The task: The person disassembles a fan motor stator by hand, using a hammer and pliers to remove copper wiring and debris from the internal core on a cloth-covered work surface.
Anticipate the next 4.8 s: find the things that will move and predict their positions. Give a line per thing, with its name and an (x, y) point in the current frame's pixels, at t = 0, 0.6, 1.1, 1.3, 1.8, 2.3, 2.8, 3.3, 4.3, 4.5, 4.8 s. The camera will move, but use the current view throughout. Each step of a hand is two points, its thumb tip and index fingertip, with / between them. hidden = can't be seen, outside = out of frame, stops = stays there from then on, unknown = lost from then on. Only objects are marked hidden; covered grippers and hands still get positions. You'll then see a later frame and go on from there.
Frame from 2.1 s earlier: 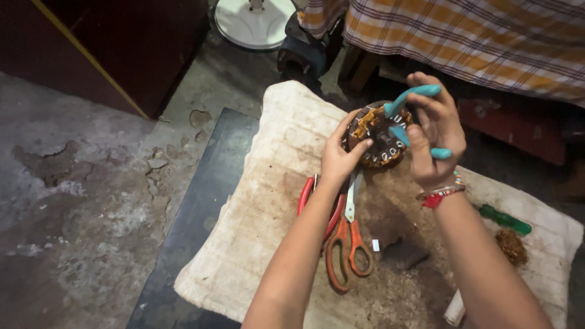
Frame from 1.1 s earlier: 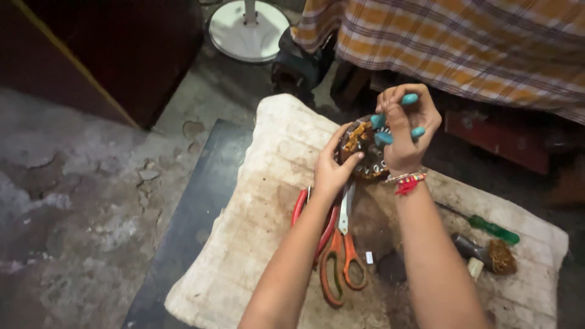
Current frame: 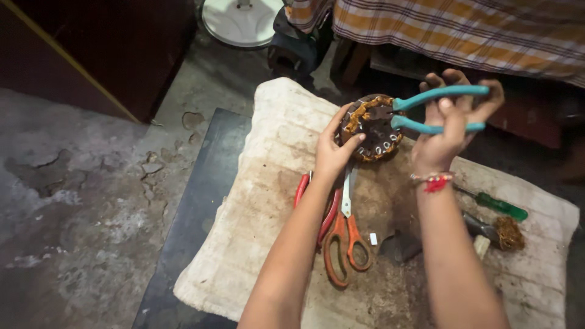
teal-handled cutting pliers: (419, 113) (402, 108) (405, 102) (400, 105) (408, 103) (393, 106) (385, 108) (392, 103) (397, 104) (399, 101) (405, 95)
right hand: (444, 102)/(482, 83) (428, 91)/(448, 82) (432, 85)/(460, 72) (422, 91)/(448, 68) (446, 61)/(450, 58) (416, 98)/(432, 89) (406, 104)/(403, 96) (410, 99)/(409, 71) (425, 68)/(423, 78) (428, 57)/(427, 75) (455, 38)/(450, 51)

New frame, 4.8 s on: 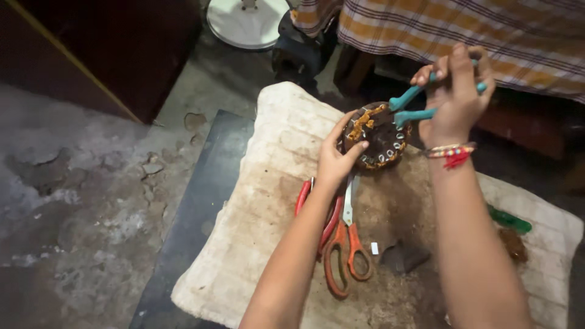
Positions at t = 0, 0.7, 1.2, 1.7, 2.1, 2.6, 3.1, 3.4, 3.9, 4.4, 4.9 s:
round fan motor stator with copper windings: (374, 136) (373, 136) (375, 136) (372, 137) (374, 136) (376, 140) (375, 137) (375, 135) (374, 139) (375, 142) (405, 216)
teal-handled cutting pliers: (416, 103) (397, 111) (398, 129) (402, 126) (424, 112) (528, 123) (411, 121) (403, 122) (411, 117) (550, 191) (581, 263)
left hand: (369, 146)/(358, 113) (367, 145)/(357, 112) (365, 145)/(356, 113) (366, 146)/(355, 113) (367, 148)/(358, 115) (366, 148)/(355, 115) (365, 145)/(354, 113) (366, 145)/(355, 112) (365, 147)/(355, 114) (364, 149)/(354, 118) (369, 220)/(425, 209)
right hand: (470, 46)/(464, 59) (411, 95)/(407, 89) (408, 151)/(401, 89) (415, 114)/(433, 105) (478, 80)/(459, 96) outside (430, 122)/(436, 79) (409, 127)/(420, 82) (453, 96)/(455, 95) outside outside

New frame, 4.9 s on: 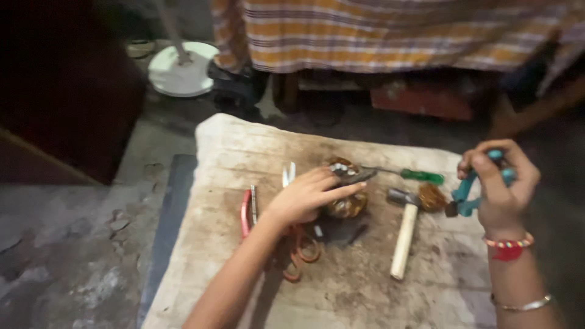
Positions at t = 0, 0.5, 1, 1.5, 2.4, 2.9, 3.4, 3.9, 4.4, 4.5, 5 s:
round fan motor stator with copper windings: (344, 188) (363, 193) (362, 186) (360, 183) (342, 143) (343, 145) stops
teal-handled cutting pliers: (473, 189) (454, 200) (425, 178) (414, 161) (402, 136) (386, 144) (384, 136) (375, 129) (378, 134) (377, 134) (390, 133)
left hand: (317, 199)/(357, 177) (358, 195)/(350, 157) (346, 175)/(337, 150) (353, 174)/(332, 171) (340, 129)/(328, 127) (339, 133)/(328, 129) stops
right hand: (482, 156)/(477, 160) (487, 170)/(474, 176) (461, 151)/(431, 142) (433, 127)/(417, 113) (417, 126)/(405, 105) (402, 152)/(396, 114) (402, 134)/(392, 96) (389, 120)/(370, 86) (383, 104)/(387, 96) (383, 97)/(382, 101) (413, 94)/(424, 102)

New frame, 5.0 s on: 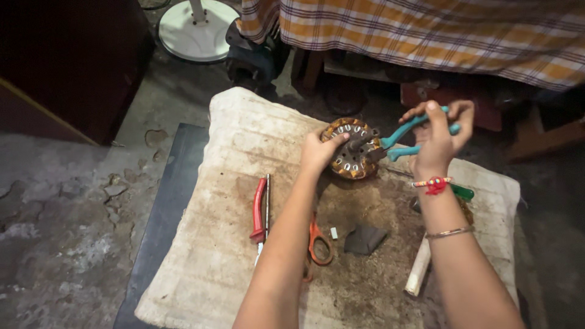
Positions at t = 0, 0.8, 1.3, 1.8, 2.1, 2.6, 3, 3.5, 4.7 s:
teal-handled cutting pliers: (405, 141) (393, 139) (387, 142) (392, 146) (401, 148) (393, 153) (391, 146) stops
right hand: (434, 102)/(445, 111) (414, 135)/(394, 102) (400, 130)/(412, 102) (400, 103)/(403, 117) (429, 122)/(448, 114) (414, 145)/(415, 134) (409, 157)/(403, 114) (402, 160)/(391, 116) (414, 113)/(413, 121)

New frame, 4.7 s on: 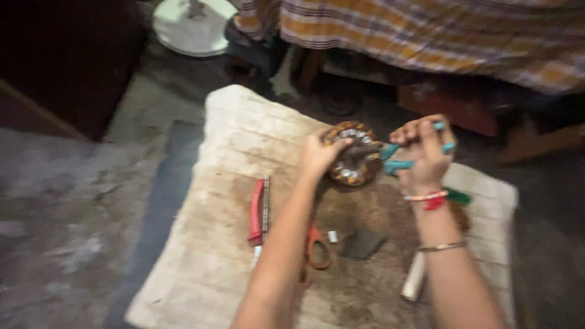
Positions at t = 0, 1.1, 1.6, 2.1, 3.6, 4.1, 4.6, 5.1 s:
teal-handled cutting pliers: (403, 153) (407, 162) (415, 160) (407, 153) (419, 155) (430, 151) (402, 154) (402, 156)
right hand: (429, 120)/(427, 128) (463, 127)/(453, 129) (448, 145)/(453, 133) (434, 134)/(437, 126) (479, 122)/(463, 125) (478, 127)/(464, 111) (418, 159)/(408, 116) (421, 183)/(410, 109)

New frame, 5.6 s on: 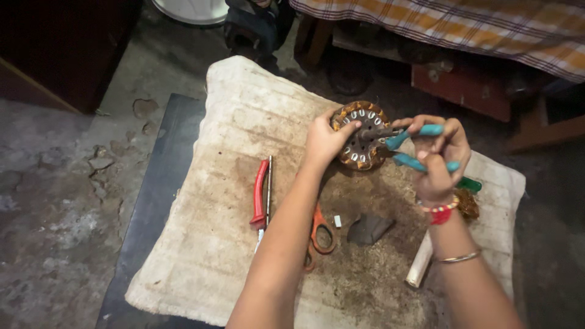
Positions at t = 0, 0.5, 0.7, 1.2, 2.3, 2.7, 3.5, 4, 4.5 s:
teal-handled cutting pliers: (408, 148) (418, 140) (421, 135) (438, 143) (411, 145) (410, 146) (426, 130) (425, 151) (434, 146)
right hand: (423, 151)/(436, 144) (467, 96)/(450, 114) (485, 89)/(463, 110) (525, 103)/(489, 123) (434, 171)/(423, 113) (435, 131)/(453, 121) (492, 77)/(472, 95) (474, 137)/(467, 137) (500, 133)/(489, 117)

